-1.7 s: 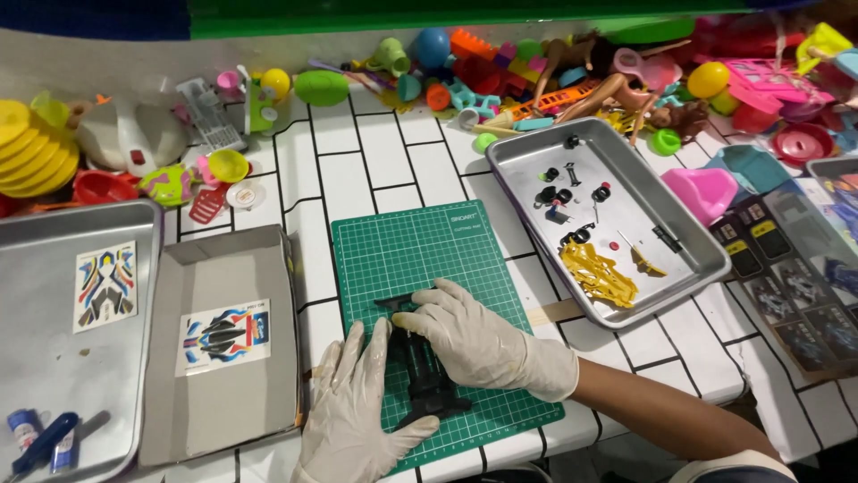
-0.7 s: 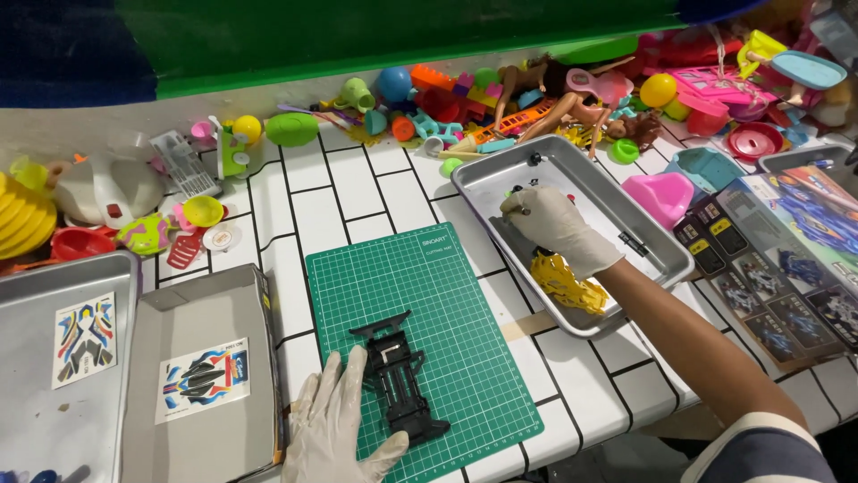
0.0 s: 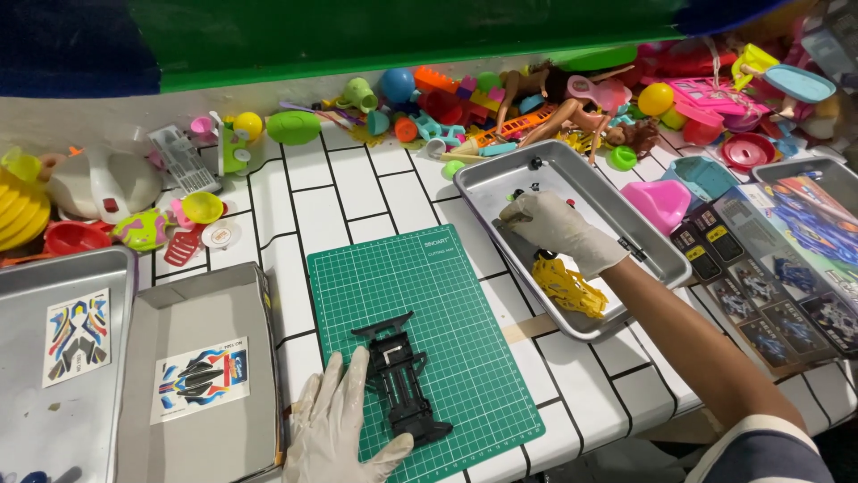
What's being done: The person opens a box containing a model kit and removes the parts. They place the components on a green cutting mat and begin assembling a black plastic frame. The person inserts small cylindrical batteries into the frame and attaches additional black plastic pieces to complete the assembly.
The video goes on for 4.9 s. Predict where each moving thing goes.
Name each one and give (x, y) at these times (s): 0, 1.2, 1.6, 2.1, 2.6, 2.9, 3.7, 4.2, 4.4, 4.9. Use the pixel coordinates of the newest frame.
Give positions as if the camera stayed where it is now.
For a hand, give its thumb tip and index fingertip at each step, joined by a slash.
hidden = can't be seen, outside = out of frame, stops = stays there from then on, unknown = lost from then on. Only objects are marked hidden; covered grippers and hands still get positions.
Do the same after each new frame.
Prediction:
right hand: (512, 224)/(500, 220) (429, 317)/(415, 307) (422, 319)/(415, 312) (405, 359)/(397, 353) (415, 355)/(416, 354) (409, 359)/(411, 355) (411, 370)/(399, 351) (416, 353)/(384, 345) (414, 349)/(381, 338) (418, 345)/(377, 335)

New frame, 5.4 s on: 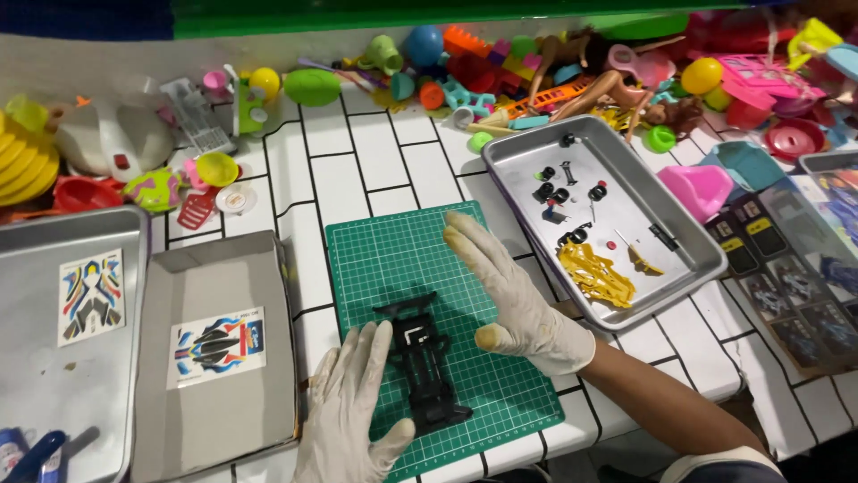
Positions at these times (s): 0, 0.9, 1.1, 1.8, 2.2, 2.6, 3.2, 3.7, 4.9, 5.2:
small silver motor with blue cap: (554, 216) (554, 216) (550, 210) (470, 329) (463, 317) (486, 280) (509, 265) (517, 334) (463, 409) (459, 410)
tiny white pinion gear: hidden hidden hidden hidden hidden (497, 326) (486, 369) (473, 420) (434, 430) (431, 433)
left hand: (415, 422)/(383, 326) (435, 452)/(362, 324) (437, 445)/(361, 324) (438, 434)/(364, 326) (436, 428)/(365, 325) (459, 395)/(412, 318) (479, 337)/(484, 340) (474, 420)/(469, 398) (439, 438)/(432, 428) (439, 436)/(430, 423)
right hand: (485, 342)/(452, 237) (580, 195)/(571, 194) (556, 211)/(553, 209) (466, 337)/(457, 319) (463, 326)/(445, 305) (485, 291)/(481, 270) (506, 265)/(513, 243) (523, 333)/(521, 301) (470, 417)/(480, 385) (468, 420)/(479, 388)

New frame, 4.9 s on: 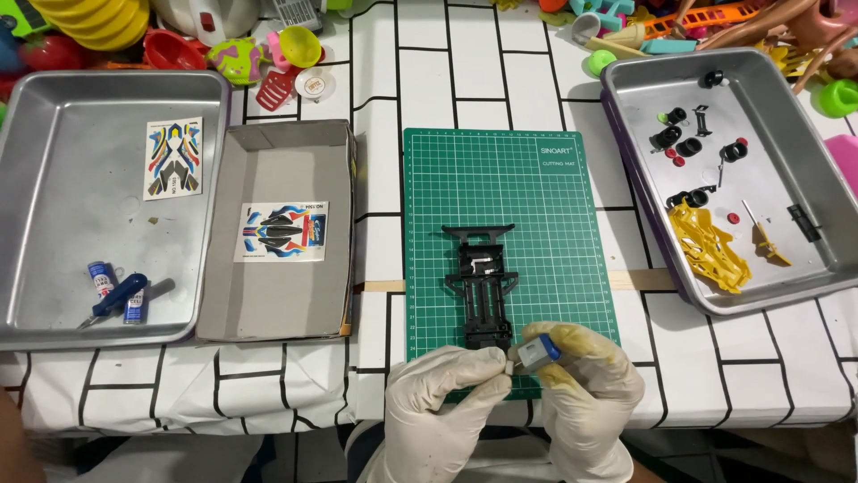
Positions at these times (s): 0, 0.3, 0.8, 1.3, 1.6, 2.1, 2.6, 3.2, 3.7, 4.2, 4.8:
small silver motor with blue cap: (536, 353) (531, 352) (526, 358) (516, 358) (519, 372) (517, 379) (519, 375) (507, 321) (505, 331) (504, 317) (482, 266)
tiny white pinion gear: (509, 366) (509, 369) hidden hidden hidden hidden hidden (490, 331) (479, 328) (473, 297) (466, 266)
left hand: (507, 375)/(503, 364) (512, 374)/(505, 358) (526, 390)/(513, 382) (521, 388)/(513, 343) (515, 402)/(506, 354) (509, 397)/(507, 359) (509, 381)/(516, 356) (505, 339)/(496, 313) (500, 347)/(471, 341) (501, 330)/(478, 320) (512, 365)/(454, 266)
right hand: (539, 362)/(561, 333) (535, 365)/(558, 335) (534, 365)/(540, 335) (519, 361)/(527, 342) (515, 369)/(525, 349) (515, 373)/(521, 350) (523, 359)/(524, 342) (527, 328)/(526, 297) (510, 346)/(514, 309) (504, 323)/(498, 299) (482, 279)/(483, 268)

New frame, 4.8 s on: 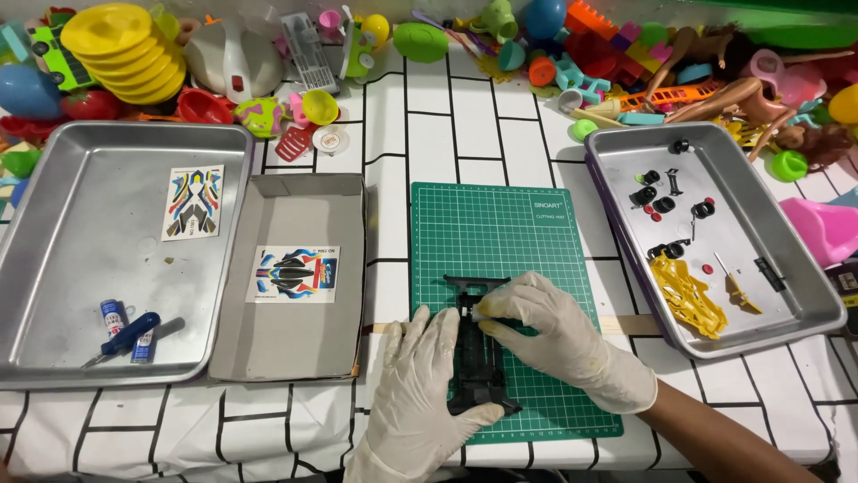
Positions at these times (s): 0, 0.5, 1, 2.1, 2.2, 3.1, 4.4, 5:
left hand: (506, 409)/(453, 312) (505, 409)/(450, 312) (503, 415)/(447, 313) (489, 415)/(436, 302) (498, 427)/(434, 301) (498, 417)/(435, 303) (488, 369)/(488, 372) (482, 366)/(486, 368)
right hand: (480, 324)/(481, 315) (481, 320)/(481, 310) (477, 324)/(482, 322) (678, 199)/(676, 186) (683, 193)/(675, 184) (642, 206)/(630, 194) (509, 398)/(505, 370) (512, 391)/(506, 358)

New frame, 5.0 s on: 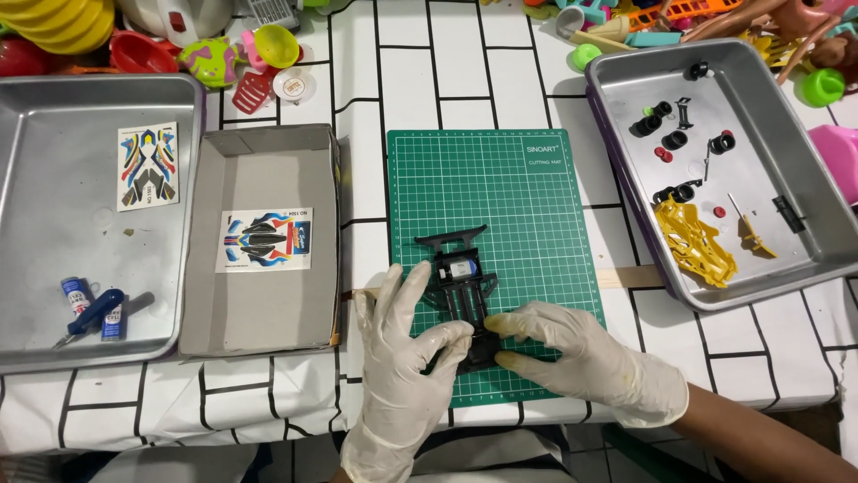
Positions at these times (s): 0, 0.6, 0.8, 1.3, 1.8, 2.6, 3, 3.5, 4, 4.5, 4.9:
right hand: (498, 356)/(490, 324) (498, 356)/(488, 327) (497, 356)/(489, 330) (498, 353)/(488, 327) (497, 352)/(488, 324) (500, 347)/(487, 323) (501, 349)/(488, 324) (500, 346)/(488, 322) (504, 340)/(490, 319) stops

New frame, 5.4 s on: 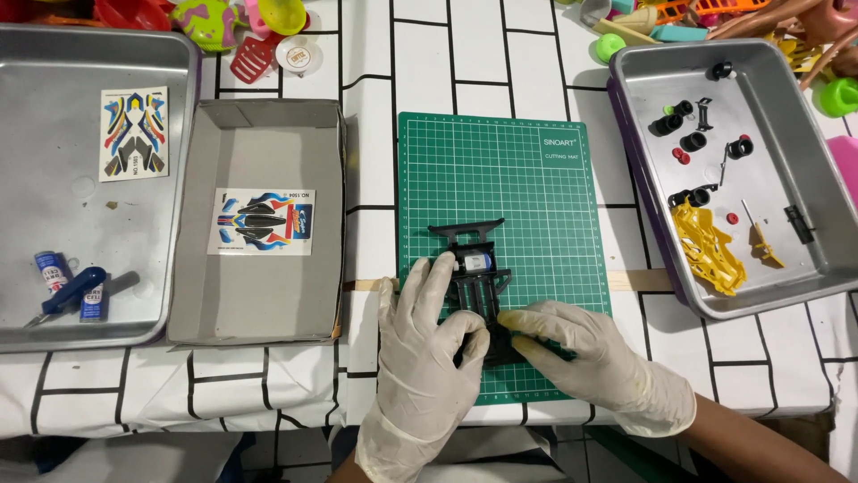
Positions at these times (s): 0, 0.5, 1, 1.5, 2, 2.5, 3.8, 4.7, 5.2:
left hand: (467, 334)/(471, 345) (455, 337)/(466, 348) (452, 336)/(470, 343) (455, 332)/(469, 345) (455, 337)/(466, 352) (471, 335)/(475, 339) (482, 355)/(474, 335) (473, 365)/(452, 303) (107, 315)/(77, 288)
right hand: (513, 338)/(505, 314) (515, 335)/(502, 313) (514, 336)/(504, 317) (513, 340)/(505, 327) (514, 339)/(504, 330) (513, 338)/(500, 328) (514, 338)/(502, 321) (530, 323)/(516, 299) (519, 336)/(508, 301)

